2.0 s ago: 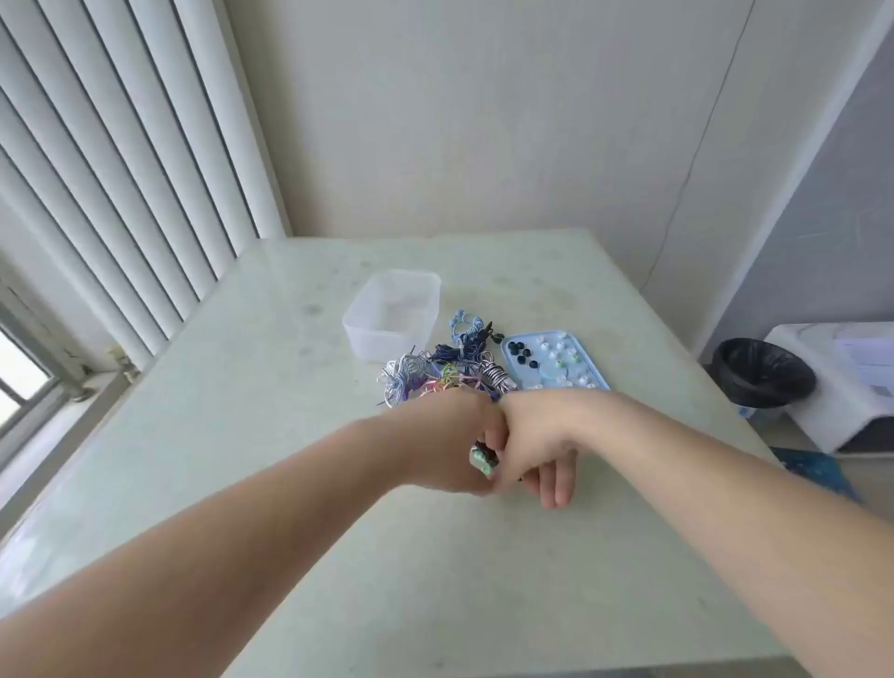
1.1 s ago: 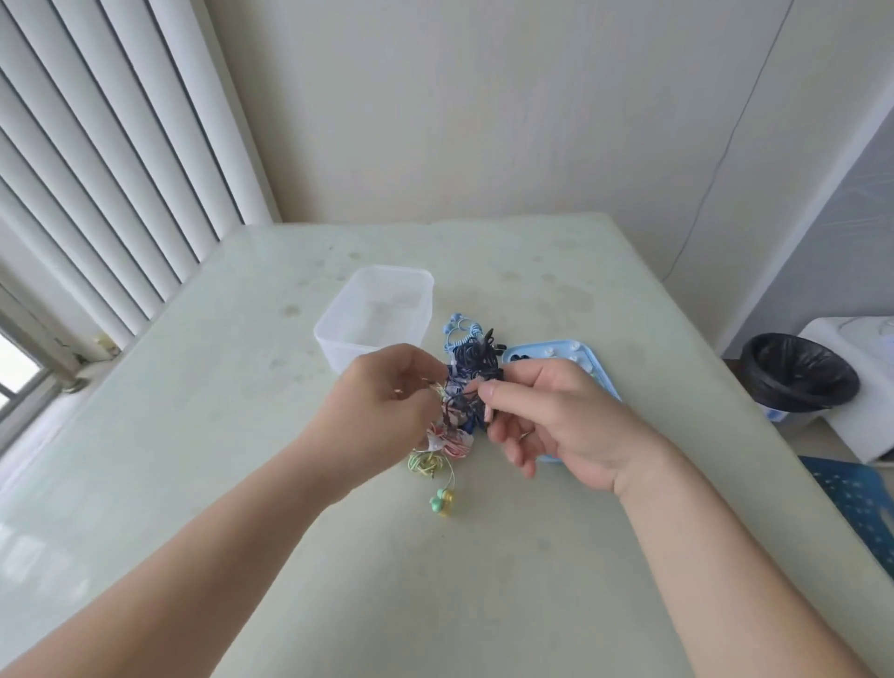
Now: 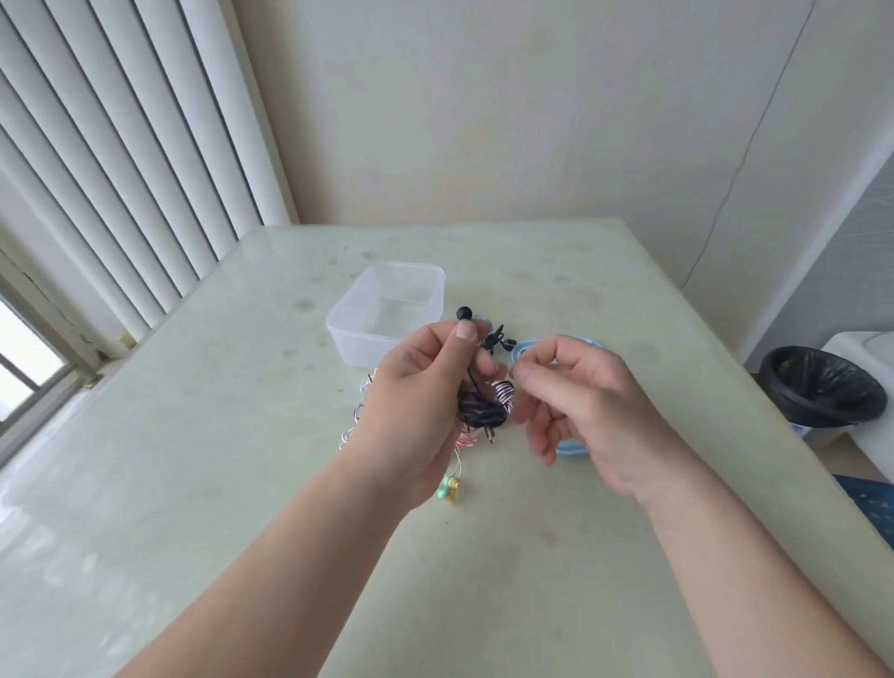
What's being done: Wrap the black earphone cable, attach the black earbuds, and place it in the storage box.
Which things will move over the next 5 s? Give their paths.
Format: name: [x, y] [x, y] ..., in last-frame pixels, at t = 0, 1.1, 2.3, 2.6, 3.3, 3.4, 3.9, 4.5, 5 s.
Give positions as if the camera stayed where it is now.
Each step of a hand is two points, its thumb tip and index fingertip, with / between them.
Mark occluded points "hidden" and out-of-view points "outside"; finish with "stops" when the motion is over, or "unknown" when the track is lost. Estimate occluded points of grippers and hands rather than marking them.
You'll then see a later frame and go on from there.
black wired earphones: [481, 408] [536, 357] [500, 411] [512, 417] [496, 436] [488, 437] [507, 487] [510, 472] [494, 442]
black silicone ear tip: [551, 383] [551, 383] [551, 383] [551, 383] [551, 383] [551, 383] [551, 383] [548, 377] [525, 359]
left hand: [468, 327]/[488, 341] [527, 396]/[518, 345] [496, 361]/[490, 330] [506, 368]/[504, 344] [495, 363]/[497, 350] [487, 362]/[491, 347] [522, 413]/[534, 409] [522, 397]/[528, 379] [504, 374]/[506, 356]
right hand: [514, 371]/[520, 386] [553, 332]/[534, 343] [513, 375]/[530, 335] [522, 354]/[526, 322] [500, 376]/[500, 374] [503, 380]/[501, 379] [565, 370]/[561, 374] [558, 376]/[555, 384] [534, 373]/[528, 357]

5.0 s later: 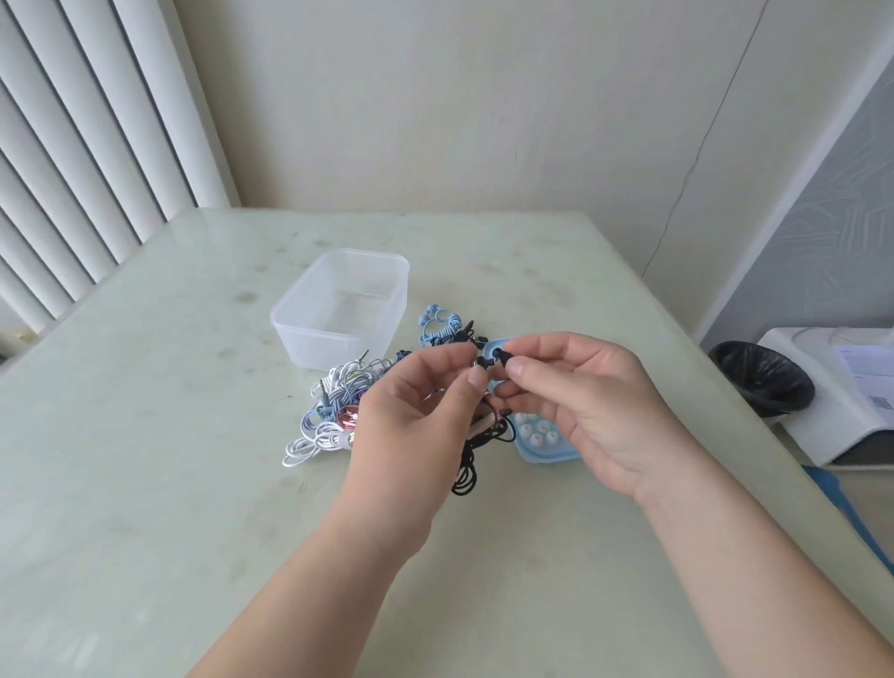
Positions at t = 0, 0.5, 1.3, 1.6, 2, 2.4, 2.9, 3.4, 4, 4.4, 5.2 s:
black wired earphones: [472, 454] [488, 449] [495, 450] [494, 451] [493, 456] [490, 454] [495, 449] [489, 451] [495, 448] [487, 454] [485, 437]
black silicone ear tip: [503, 358] [504, 366] [502, 374] [503, 379] [500, 383] [495, 380] [501, 378] [497, 380] [494, 380] stops
left hand: [481, 375]/[484, 355] [494, 380]/[498, 369] [494, 389]/[496, 380] [493, 392]/[494, 385] [490, 394]/[491, 393] [489, 397]/[493, 398] [487, 393]/[494, 380] [485, 395]/[488, 394] [484, 396]/[487, 395] [482, 395]/[493, 395] [482, 392]/[486, 385]
right hand: [513, 374]/[506, 355] [514, 383]/[503, 364] [509, 389]/[507, 375] [508, 393]/[505, 382] [505, 395]/[502, 389] [501, 390]/[492, 387] [505, 386]/[503, 386] [498, 387]/[495, 387] [495, 386]/[485, 382] [502, 383]/[501, 384] [503, 380]/[497, 366]

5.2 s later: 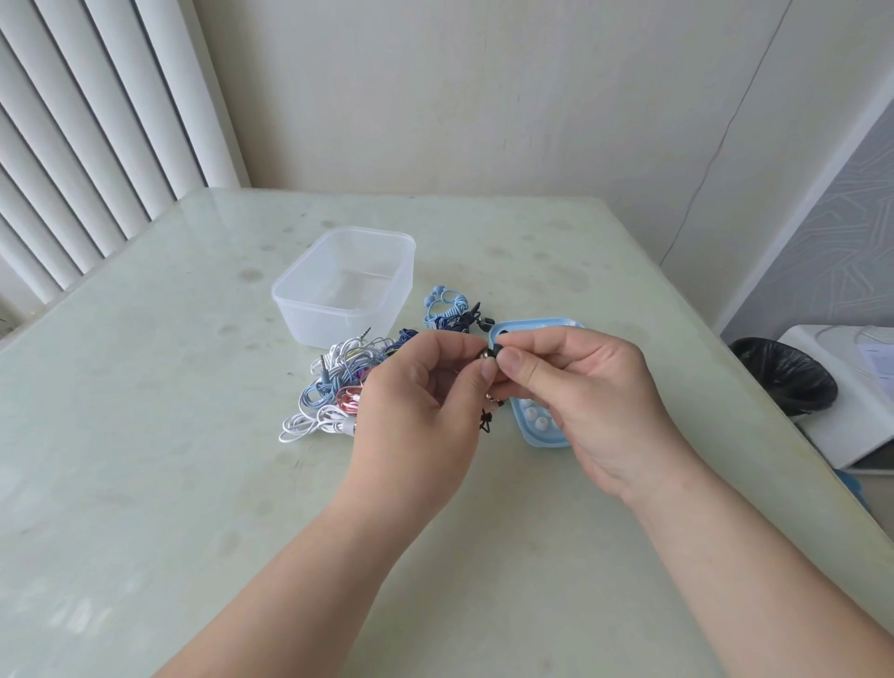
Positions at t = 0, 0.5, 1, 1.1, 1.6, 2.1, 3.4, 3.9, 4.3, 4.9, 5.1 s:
black wired earphones: [486, 417] [477, 415] [485, 417] [486, 419] [491, 433] [490, 445] [493, 429] [478, 440] [474, 419] [483, 422] [472, 441]
black silicone ear tip: [496, 351] [476, 343] [507, 349] [507, 348] [508, 356] [513, 365] [514, 353] [506, 358] [514, 357] hidden hidden
left hand: [485, 369]/[489, 362] [474, 361]/[475, 357] [488, 361]/[493, 348] [491, 363]/[496, 350] [496, 371]/[497, 367] [500, 379]/[506, 382] [496, 370]/[507, 360] [501, 374]/[513, 364] [486, 358]/[466, 327] [488, 360]/[497, 339] [485, 361]/[493, 343]
right hand: [508, 358]/[502, 342] [495, 357]/[482, 335] [519, 356]/[505, 344] [520, 356]/[503, 344] [512, 366]/[508, 352] [518, 373]/[515, 357] [523, 359]/[501, 360] [510, 365]/[500, 376] [521, 362]/[507, 356] [497, 371]/[489, 368] [556, 327]/[545, 324]

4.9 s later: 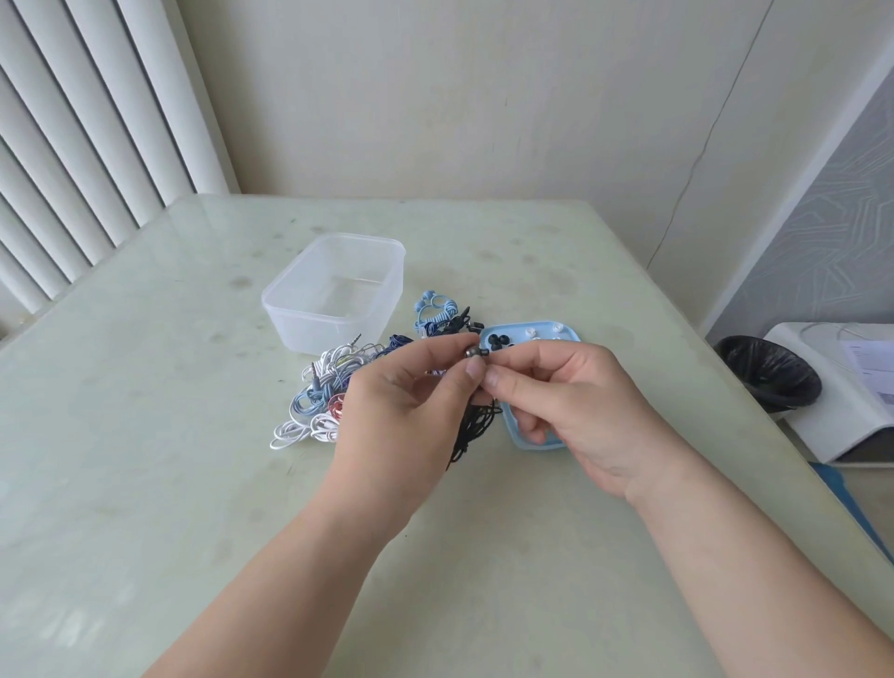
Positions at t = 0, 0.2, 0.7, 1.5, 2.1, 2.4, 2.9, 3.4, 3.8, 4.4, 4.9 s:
black wired earphones: [472, 426] [461, 446] [465, 440] [469, 438] [473, 439] [471, 436] [471, 439] [472, 441] [477, 453] [472, 447] [472, 444]
black silicone ear tip: hidden [504, 359] [495, 349] [496, 353] [495, 362] [489, 361] [491, 364] [492, 370] [489, 374] [491, 364] [487, 360]
left hand: [476, 366]/[484, 345] [473, 367]/[481, 349] [467, 362]/[480, 350] [477, 369]/[487, 359] [482, 372]/[492, 360] [480, 370]/[486, 361] [479, 372]/[486, 366] [480, 380]/[485, 377] [473, 378]/[488, 382] [481, 376]/[482, 371] [483, 375]/[478, 369]
right hand: [485, 376]/[478, 373] [542, 331]/[532, 329] [509, 356]/[515, 370] [505, 367]/[497, 349] [504, 379]/[493, 362] [502, 375]/[492, 362] [502, 378]/[499, 365] [498, 373]/[499, 374] [498, 378]/[497, 379] [500, 370]/[502, 365] [502, 366]/[495, 352]

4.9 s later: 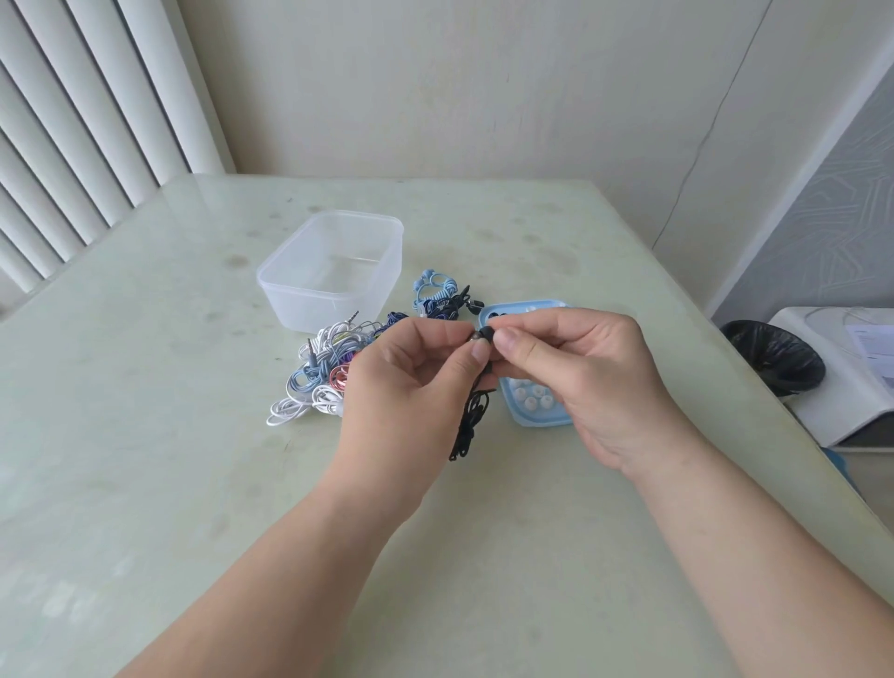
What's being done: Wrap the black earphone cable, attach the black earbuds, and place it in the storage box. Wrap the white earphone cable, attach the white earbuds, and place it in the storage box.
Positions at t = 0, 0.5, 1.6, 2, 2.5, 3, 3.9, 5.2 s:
black wired earphones: [471, 419] [463, 429] [467, 427] [474, 410] [471, 407] [471, 383] [340, 257] hidden
black silicone ear tip: [486, 333] [474, 333] [477, 335] [484, 333] [468, 310] hidden hidden hidden
white wired earphones: [326, 400] [326, 400] [326, 400] [326, 400] [326, 400] [326, 400] [326, 400] [341, 360]
left hand: [482, 349]/[477, 343] [476, 348]/[469, 345] [462, 346]/[475, 344] [470, 345]/[477, 336] [451, 329]/[463, 322] [440, 324]/[459, 291] [323, 261]/[355, 256] [364, 375]/[368, 372]
right hand: [501, 340]/[495, 327] [494, 334]/[483, 337] [492, 340]/[478, 327] [499, 333]/[490, 336] [495, 337]/[480, 323] [496, 352]/[495, 332] [398, 252]/[388, 258] [432, 356]/[421, 363]

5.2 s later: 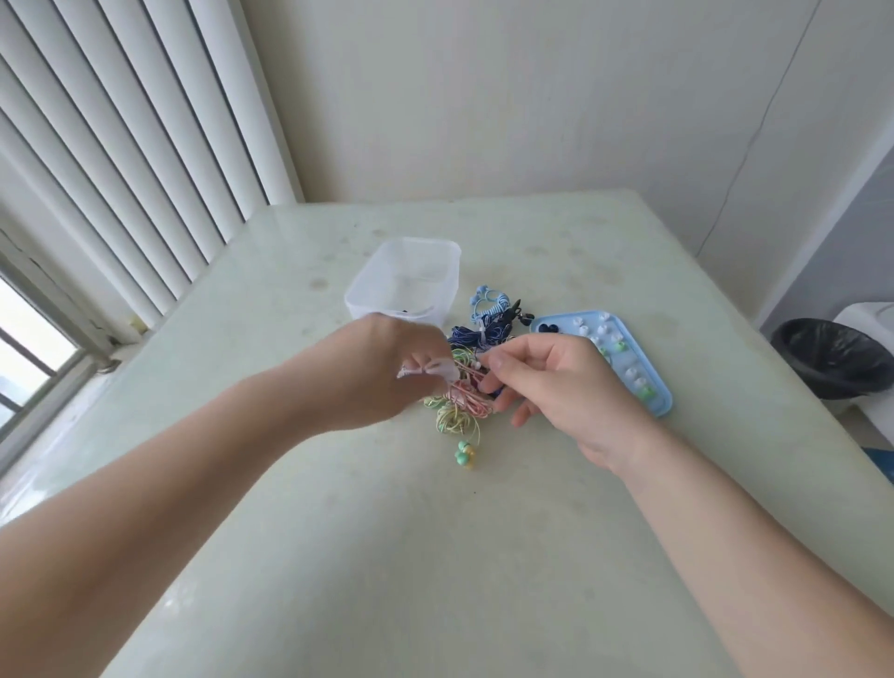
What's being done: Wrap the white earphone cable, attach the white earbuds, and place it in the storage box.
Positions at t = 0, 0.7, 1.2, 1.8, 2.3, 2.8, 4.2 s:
white wired earphones: [433, 369] [523, 373] [563, 401] [540, 403] [541, 450] [547, 462] [572, 376]
left hand: [441, 380]/[444, 377] [532, 371]/[557, 333] [568, 349]/[570, 346] [545, 349]/[544, 356] [557, 370]/[549, 375] [561, 385]/[559, 383] [557, 363]/[560, 355]
right hand: [496, 363]/[486, 369] [565, 352]/[550, 336] [587, 342]/[578, 332] [560, 369]/[561, 352] [607, 346]/[623, 348] [612, 401]/[623, 406] [586, 362]/[577, 361]

